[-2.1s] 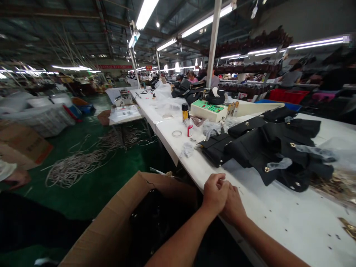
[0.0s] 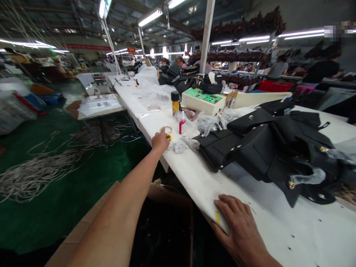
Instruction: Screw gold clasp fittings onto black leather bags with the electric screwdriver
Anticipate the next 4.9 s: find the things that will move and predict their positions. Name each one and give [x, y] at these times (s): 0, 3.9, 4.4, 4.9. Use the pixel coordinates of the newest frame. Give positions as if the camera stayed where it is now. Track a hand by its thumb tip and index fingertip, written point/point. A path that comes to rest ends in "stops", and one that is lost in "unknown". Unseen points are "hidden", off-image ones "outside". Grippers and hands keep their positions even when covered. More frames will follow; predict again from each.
left hand: [170, 139]/[165, 128] [168, 252]/[164, 242] unknown

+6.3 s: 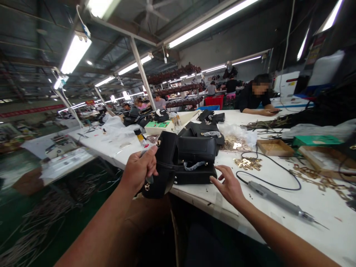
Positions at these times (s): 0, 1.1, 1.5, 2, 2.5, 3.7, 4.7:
black leather bag: [161, 167] outside outside outside outside [279, 263] [270, 240]
grey electric screwdriver: [278, 200] [278, 200] [278, 200] [278, 200] [278, 200] [276, 194] [273, 190]
left hand: [157, 147]/[150, 165] [265, 232]/[257, 226] outside/[284, 253] [296, 251]/[296, 256] [285, 252]/[288, 257] [267, 219]/[264, 225] [262, 215]/[261, 220]
right hand: [212, 176]/[213, 166] outside outside/[278, 266] [314, 257]/[302, 255] [310, 261]/outside [284, 196]/[284, 198] [259, 166]/[259, 167]

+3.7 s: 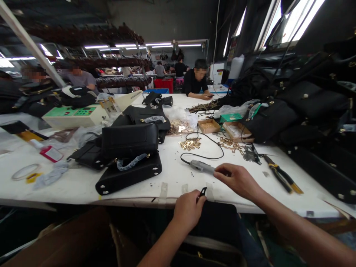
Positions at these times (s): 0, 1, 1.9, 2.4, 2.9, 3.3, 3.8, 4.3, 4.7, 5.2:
black leather bag: [211, 234] [206, 217] [213, 242] [213, 240] stops
gold clasp fitting: hidden [197, 147] [211, 189] [207, 187] [208, 184] [209, 184] [209, 185] [209, 185] [209, 187] [209, 189]
left hand: [204, 197]/[202, 203] [200, 195]/[199, 200] [207, 195]/[207, 203] [209, 191]/[211, 191] [209, 189]/[211, 186] [208, 189]/[211, 185] [208, 188]/[211, 185] [209, 188]/[210, 189] [208, 189]/[211, 190] [207, 187]/[209, 192]
right hand: [214, 174]/[214, 174] [198, 149]/[199, 149] [214, 186]/[210, 185] [208, 184]/[204, 180] [211, 182]/[208, 179] [211, 184]/[208, 181] [212, 186]/[208, 180] [212, 186]/[208, 183] [212, 187]/[209, 189] [208, 186]/[208, 190]

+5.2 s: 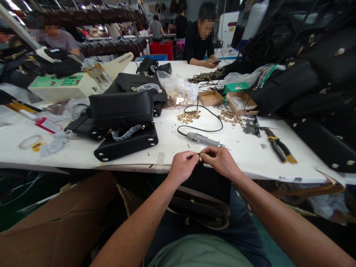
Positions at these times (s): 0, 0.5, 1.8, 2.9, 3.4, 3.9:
left hand: [199, 155]/[201, 160] [199, 153]/[200, 157] [192, 169]/[197, 164] stops

